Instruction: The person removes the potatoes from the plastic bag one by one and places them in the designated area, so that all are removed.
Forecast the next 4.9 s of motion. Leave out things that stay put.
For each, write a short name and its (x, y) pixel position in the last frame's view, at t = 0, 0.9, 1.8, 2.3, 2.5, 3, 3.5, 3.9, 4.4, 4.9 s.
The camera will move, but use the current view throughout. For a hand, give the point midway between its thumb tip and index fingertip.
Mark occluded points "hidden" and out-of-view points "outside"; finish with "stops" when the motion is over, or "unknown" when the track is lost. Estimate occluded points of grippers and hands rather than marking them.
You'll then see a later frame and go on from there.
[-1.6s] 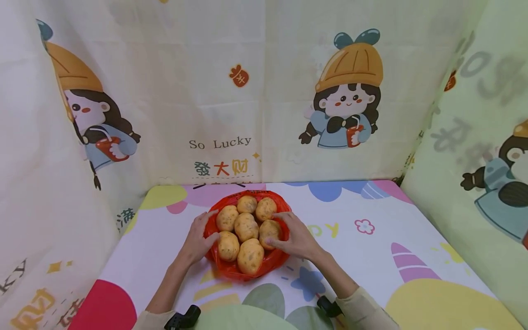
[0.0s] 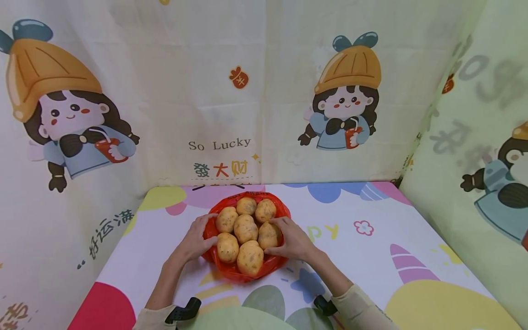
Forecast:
yellow potato: (269, 236) (273, 231) (291, 225) (303, 217) (306, 215) stops
right hand: (267, 239) (271, 234) (290, 228) (304, 221) (307, 219) (307, 216) (305, 216) (306, 216) (305, 215) (302, 212)

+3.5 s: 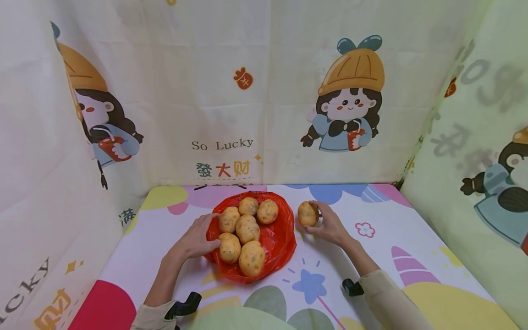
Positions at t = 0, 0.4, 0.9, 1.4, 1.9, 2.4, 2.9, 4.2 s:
right hand: (308, 217) (308, 217) (307, 216) (304, 213) (296, 212) (283, 211) (272, 211) (266, 211)

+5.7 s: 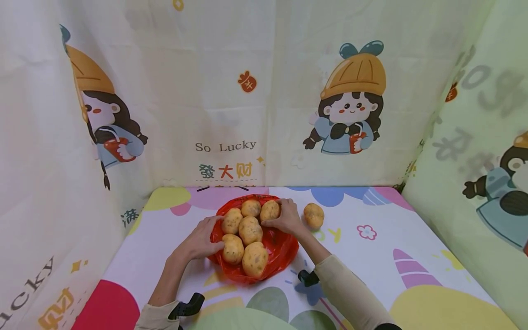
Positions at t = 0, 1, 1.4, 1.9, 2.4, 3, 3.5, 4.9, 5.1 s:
yellow potato: (271, 213) (277, 215) (281, 215) (290, 216) (302, 215) (316, 214) (329, 214) (339, 216) (339, 215)
right hand: (269, 214) (276, 216) (280, 217) (289, 218) (301, 218) (317, 218) (330, 217) (340, 219) (340, 219)

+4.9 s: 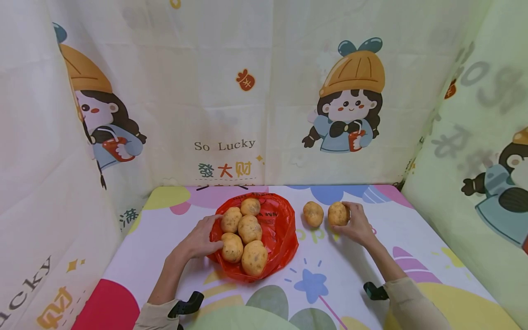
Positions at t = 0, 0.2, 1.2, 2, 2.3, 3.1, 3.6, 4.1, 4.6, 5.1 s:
right hand: (340, 217) (339, 217) (338, 217) (333, 214) (328, 215) (312, 218) (302, 220) (293, 223) (278, 231) (263, 243)

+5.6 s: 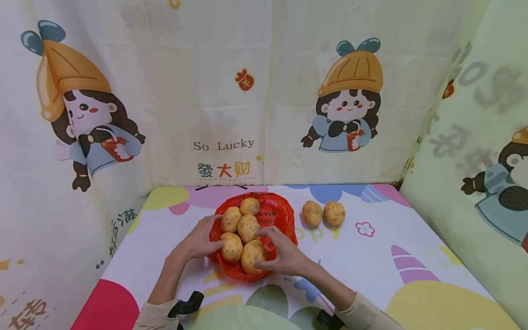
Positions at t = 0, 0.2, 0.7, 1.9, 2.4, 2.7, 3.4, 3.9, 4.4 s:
large yellow potato: (254, 257) (254, 257) (253, 256) (255, 255) (263, 246) (270, 242) (289, 234) (305, 231) (319, 229)
right hand: (253, 252) (251, 255) (250, 256) (251, 256) (260, 246) (268, 241) (287, 234) (304, 231) (320, 229)

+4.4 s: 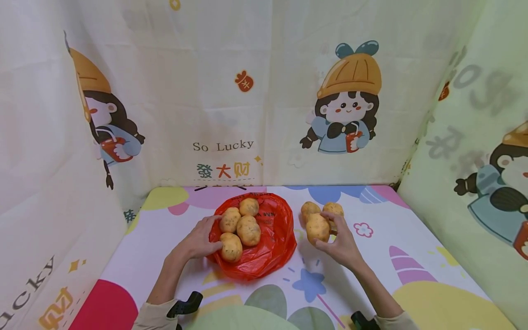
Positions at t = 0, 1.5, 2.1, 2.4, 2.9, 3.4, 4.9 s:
large yellow potato: (318, 229) (353, 226) (358, 224) (357, 220) (357, 217) (355, 215) (353, 214)
right hand: (319, 230) (354, 226) (360, 225) (359, 221) (359, 219) (357, 217) (342, 212)

